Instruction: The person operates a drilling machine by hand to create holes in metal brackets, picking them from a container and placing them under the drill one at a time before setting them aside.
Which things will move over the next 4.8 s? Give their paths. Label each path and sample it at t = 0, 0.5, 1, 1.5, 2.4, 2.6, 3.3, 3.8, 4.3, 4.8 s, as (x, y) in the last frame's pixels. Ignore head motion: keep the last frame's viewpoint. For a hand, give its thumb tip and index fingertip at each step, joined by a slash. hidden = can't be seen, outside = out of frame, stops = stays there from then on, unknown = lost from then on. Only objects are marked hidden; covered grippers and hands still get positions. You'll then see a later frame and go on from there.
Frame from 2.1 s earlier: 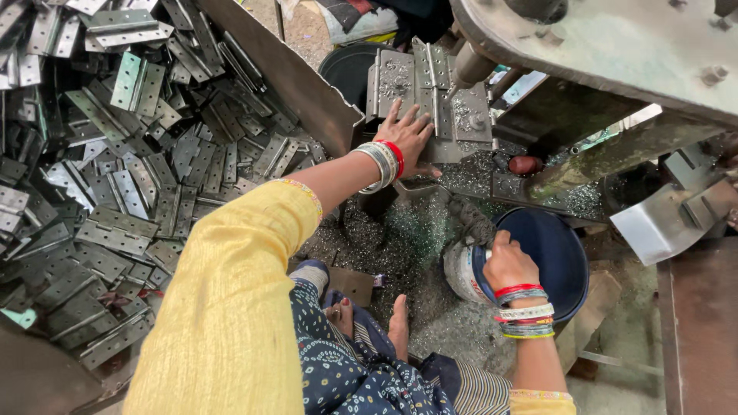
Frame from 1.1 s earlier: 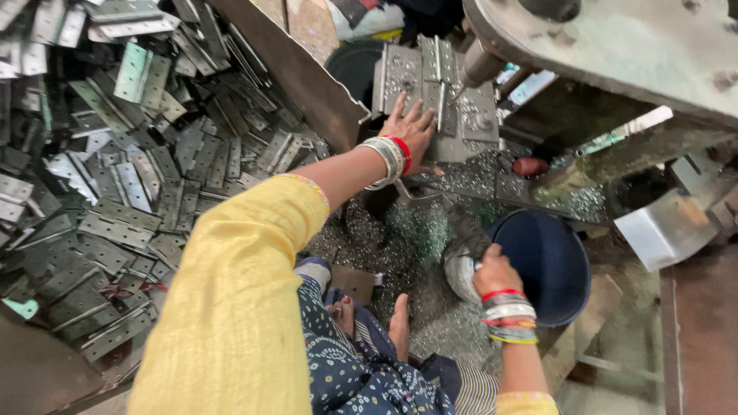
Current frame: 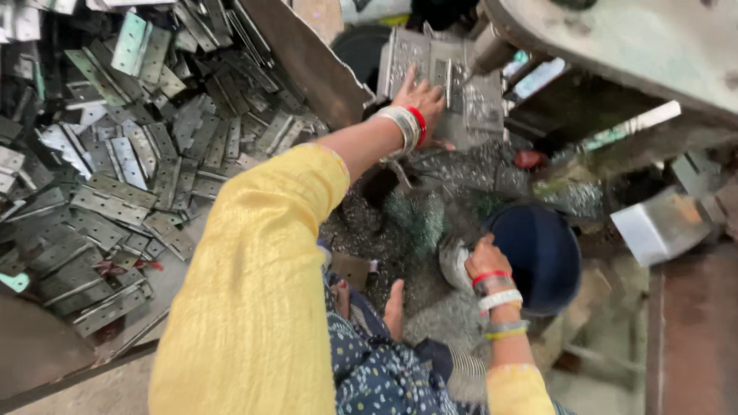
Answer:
steel hinge with holes: (449, 84) (451, 75) (455, 76) (448, 67) (442, 63) (442, 84) (477, 108) (513, 135) (455, 113) (447, 112)
cloth-wrapped drill lever: (464, 224) (459, 224) (459, 225) (477, 202) (464, 215) (476, 202) (483, 208) (483, 200) hidden hidden
left hand: (447, 149)/(437, 93) (453, 148)/(442, 89) (452, 150)/(441, 92) (451, 138)/(441, 83) (448, 141)/(435, 89) (444, 155)/(437, 106) (463, 122)/(467, 110) (485, 105)/(479, 106) (431, 104)/(424, 106) (433, 130)/(427, 125)
right hand: (476, 250)/(488, 238) (480, 255)/(494, 239) (478, 252)/(491, 236) (501, 240)/(509, 227) (478, 248)/(491, 231) (488, 234)/(503, 221) (487, 234)/(507, 213) (517, 156)/(527, 144) (474, 144)/(462, 127) (455, 152)/(444, 133)

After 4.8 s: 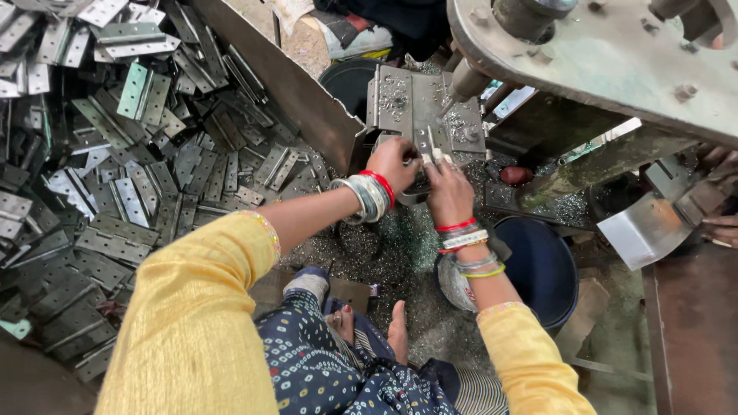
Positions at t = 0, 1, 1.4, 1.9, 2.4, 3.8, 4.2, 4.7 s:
steel hinge with holes: (431, 144) (428, 135) (423, 133) (433, 139) (430, 137) (431, 125) stops
cloth-wrapped drill lever: hidden (465, 233) (454, 252) (463, 236) (463, 235) (468, 230) (451, 254) (451, 252)
left hand: (420, 162)/(414, 157) (432, 191)/(416, 144) (429, 185)/(405, 148) (437, 204)/(413, 170) (433, 203)/(407, 179) (438, 195)/(411, 166) stops
right hand: (442, 180)/(430, 164) (475, 263)/(492, 252) (471, 278)/(482, 261) (481, 268)/(494, 252) (481, 268)/(494, 253) (489, 265)/(497, 253) (465, 279)/(477, 261) (466, 278)/(475, 260)

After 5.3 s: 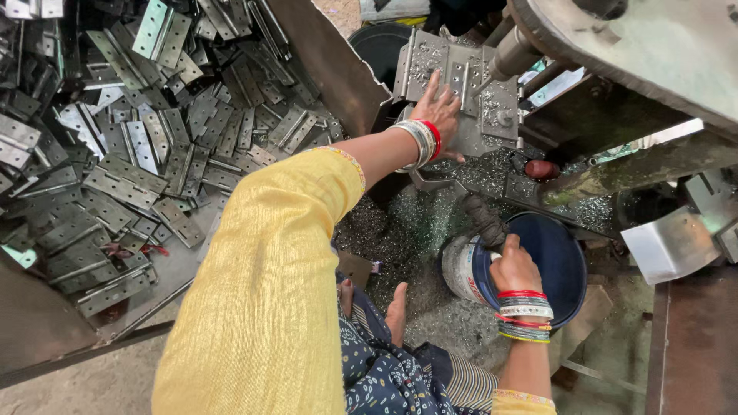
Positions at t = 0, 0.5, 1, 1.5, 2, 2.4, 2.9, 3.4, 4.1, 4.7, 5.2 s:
steel hinge with holes: (465, 88) (464, 85) (466, 74) (471, 69) (465, 60) stops
steel hinge with holes: (293, 128) (293, 128) (293, 128) (293, 128) (293, 128) (293, 128) (303, 117) (301, 106) (392, 130) (434, 185) (465, 143)
cloth-wrapped drill lever: (484, 219) (470, 232) (488, 220) (486, 229) (494, 211) (488, 210) (491, 210) (492, 210) (486, 188) stops
left hand: (464, 164)/(444, 125) (464, 161)/(439, 127) (466, 149)/(441, 120) (467, 148)/(446, 115) (410, 97)/(401, 67) (277, 128)/(276, 124) (305, 119)/(304, 108) (308, 119)/(316, 98) (389, 130)/(380, 120) (431, 181)/(437, 175) (455, 148)/(442, 132)
right hand: (500, 259)/(511, 245) (487, 266)/(500, 249) (500, 261)/(511, 247) (493, 263)/(506, 246) (504, 245)/(520, 233) (499, 245)/(521, 226) (502, 246)/(527, 229) (501, 243)/(528, 232) (458, 210)/(477, 183) (441, 216)/(433, 205) (470, 169)/(468, 164)

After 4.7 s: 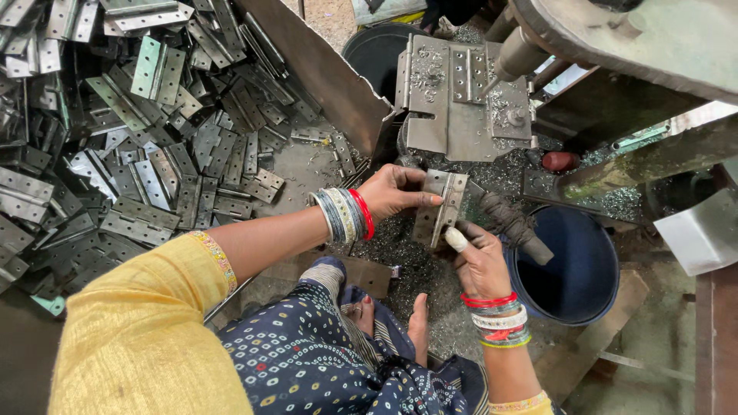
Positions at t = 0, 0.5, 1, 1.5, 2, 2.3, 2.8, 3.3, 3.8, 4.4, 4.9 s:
steel hinge with holes: (441, 209) (470, 156) (476, 179) (467, 149) (466, 141) (465, 130) (463, 115) (465, 115) (459, 105) (458, 98) (457, 94)
cloth-wrapped drill lever: (505, 218) (505, 218) (505, 218) (505, 218) (505, 218) (507, 220) (475, 246) (476, 247) (479, 239) (473, 241) (473, 249)
left hand: (438, 199)/(445, 191) (461, 158)/(445, 141) (451, 162)/(437, 152) (465, 177)/(456, 146) (464, 171)/(455, 143) (457, 168)/(445, 136) (464, 165)/(443, 127) (464, 176)/(441, 134) (462, 175)/(438, 133) (462, 177)/(439, 132) (461, 167)/(442, 118)
right hand: (453, 233)/(443, 222) (480, 177)/(477, 171) (497, 189)/(492, 196) (481, 168)/(478, 175) (490, 169)/(486, 167) (494, 237)/(523, 218) (471, 256)/(500, 242) (479, 258)/(496, 235) (491, 270)/(504, 243) (484, 271)/(502, 242) (478, 272)/(494, 246)

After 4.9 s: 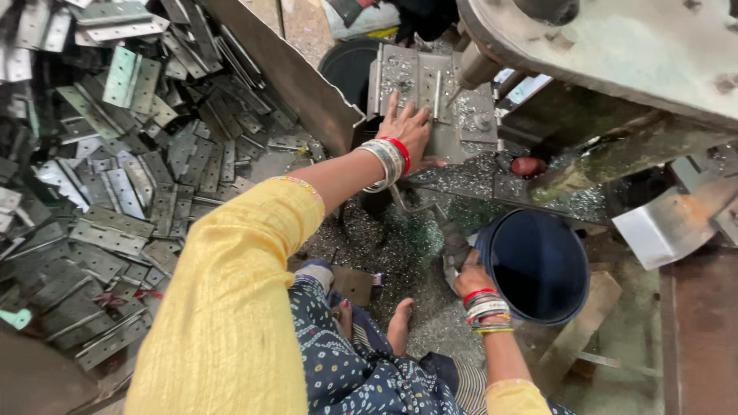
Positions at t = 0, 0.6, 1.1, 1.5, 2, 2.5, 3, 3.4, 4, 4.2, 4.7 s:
steel hinge with holes: (437, 96) (438, 94) (431, 74) (439, 76) (436, 75) (443, 129) (456, 176) (481, 195) (437, 141) (437, 134) (438, 115)
cloth-wrapped drill lever: (455, 246) (473, 225) (456, 234) (453, 239) (451, 240) (481, 218) (483, 218) (477, 212) (468, 202) (472, 211) (461, 227)
left hand: (443, 166)/(425, 120) (451, 166)/(428, 119) (443, 141)/(427, 92) (445, 146)/(431, 92) (445, 145)/(433, 92) (425, 163)/(439, 141) (444, 190)/(459, 176) (462, 181)/(455, 177) (450, 176)/(431, 137) (444, 163)/(429, 129) (442, 143)/(428, 113)
right hand: (462, 270)/(477, 245) (490, 259)/(499, 240) (469, 268)/(484, 242) (468, 268)/(484, 248) (464, 268)/(479, 244) (491, 252)/(503, 235) (482, 251)/(512, 208) (478, 204)/(485, 188) (464, 219)/(486, 180) (483, 244)/(497, 212) (466, 256)/(483, 234)

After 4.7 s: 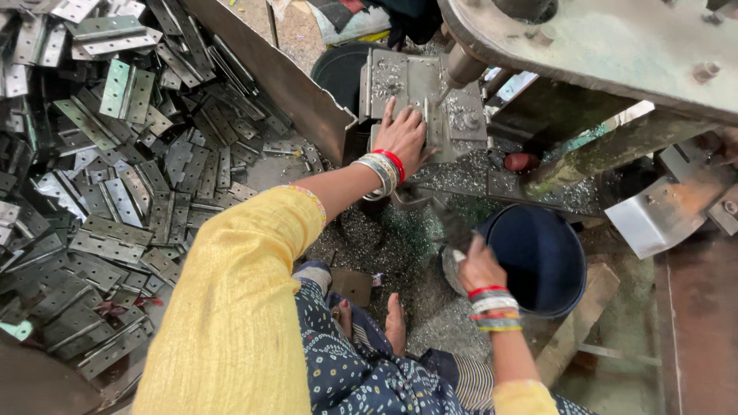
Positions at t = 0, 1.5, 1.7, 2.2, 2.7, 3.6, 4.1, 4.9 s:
steel hinge with holes: (427, 123) (425, 102) (426, 99) (423, 98) (427, 99) (424, 87) stops
cloth-wrapped drill lever: (457, 232) (465, 222) (455, 237) (454, 239) (454, 252) (468, 225) (463, 237) (468, 216)
left hand: (432, 151)/(418, 122) (437, 165)/(415, 125) (438, 163)/(414, 126) (439, 163)/(413, 126) (438, 166)/(415, 126) (439, 153)/(415, 116) (398, 119)/(384, 88) (209, 182)/(211, 180)
right hand: (463, 260)/(479, 238) (482, 262)/(490, 238) (463, 270)/(475, 244) (467, 267)/(482, 240) (467, 271)/(479, 245) (478, 260)/(490, 241) (472, 264)/(487, 247) (474, 245)/(498, 228)

